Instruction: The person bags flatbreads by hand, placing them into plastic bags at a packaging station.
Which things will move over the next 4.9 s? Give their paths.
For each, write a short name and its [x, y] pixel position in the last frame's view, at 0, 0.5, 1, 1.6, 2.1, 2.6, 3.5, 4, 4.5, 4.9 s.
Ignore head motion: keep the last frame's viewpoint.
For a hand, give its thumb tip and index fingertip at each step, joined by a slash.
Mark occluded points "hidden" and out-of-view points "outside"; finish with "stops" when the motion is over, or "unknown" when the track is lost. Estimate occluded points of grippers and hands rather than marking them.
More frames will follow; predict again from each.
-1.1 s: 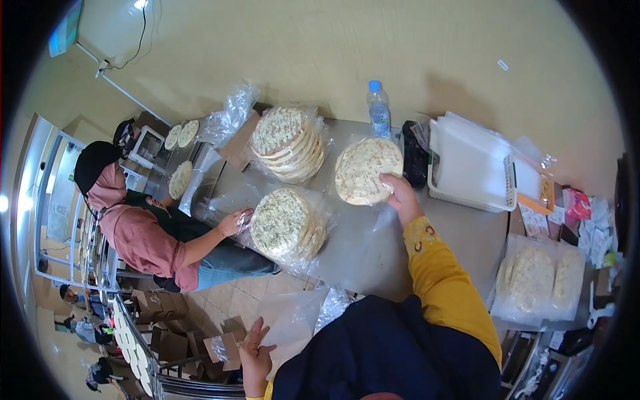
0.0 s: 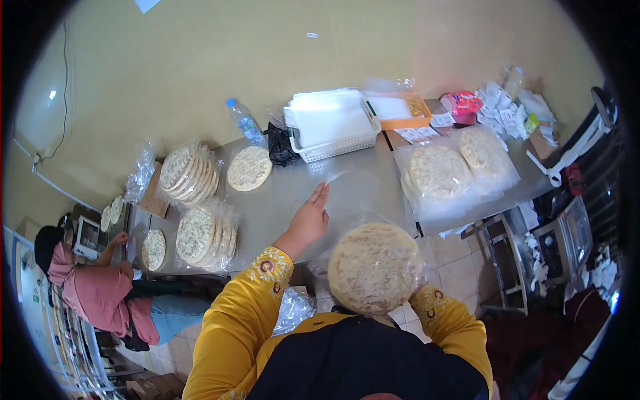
round flatbread: hidden hidden hidden hidden hidden [353, 168] [329, 174] [309, 203] [346, 197] [443, 149]
clear plastic bag: [352, 203] [336, 193] [331, 187] [324, 186] [325, 187] [329, 186] [319, 185] [306, 206] [344, 201] [440, 154]
left hand: [322, 213]/[326, 186] [323, 224]/[339, 205] [320, 209]/[318, 205] [345, 216]/[341, 218] [343, 218]/[338, 221] [349, 215]/[344, 218] [332, 217]/[328, 219] [329, 250]/[325, 249] [349, 261]/[346, 258] [354, 254]/[354, 249]

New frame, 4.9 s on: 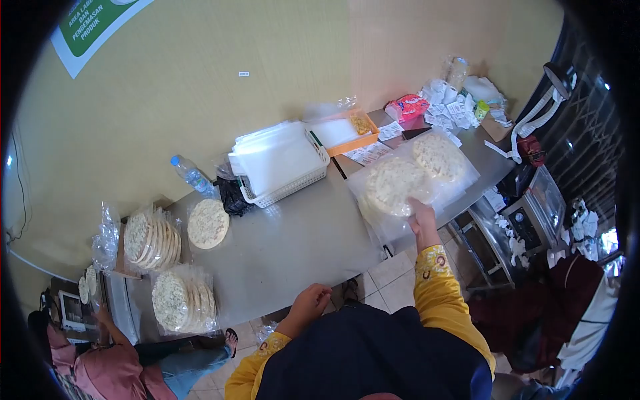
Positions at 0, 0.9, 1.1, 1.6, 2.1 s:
round flatbread: [397, 185] [318, 116] stops
clear plastic bag: [395, 187] [314, 115] stops
left hand: [329, 296]/[328, 291] [295, 267]/[295, 265] [282, 286]/[281, 283] [280, 318]/[279, 316] [268, 328]/[266, 325]
right hand: [410, 200]/[410, 198] [353, 119]/[351, 105] [303, 149]/[302, 138] [300, 155]/[303, 145] [293, 136]/[289, 131]

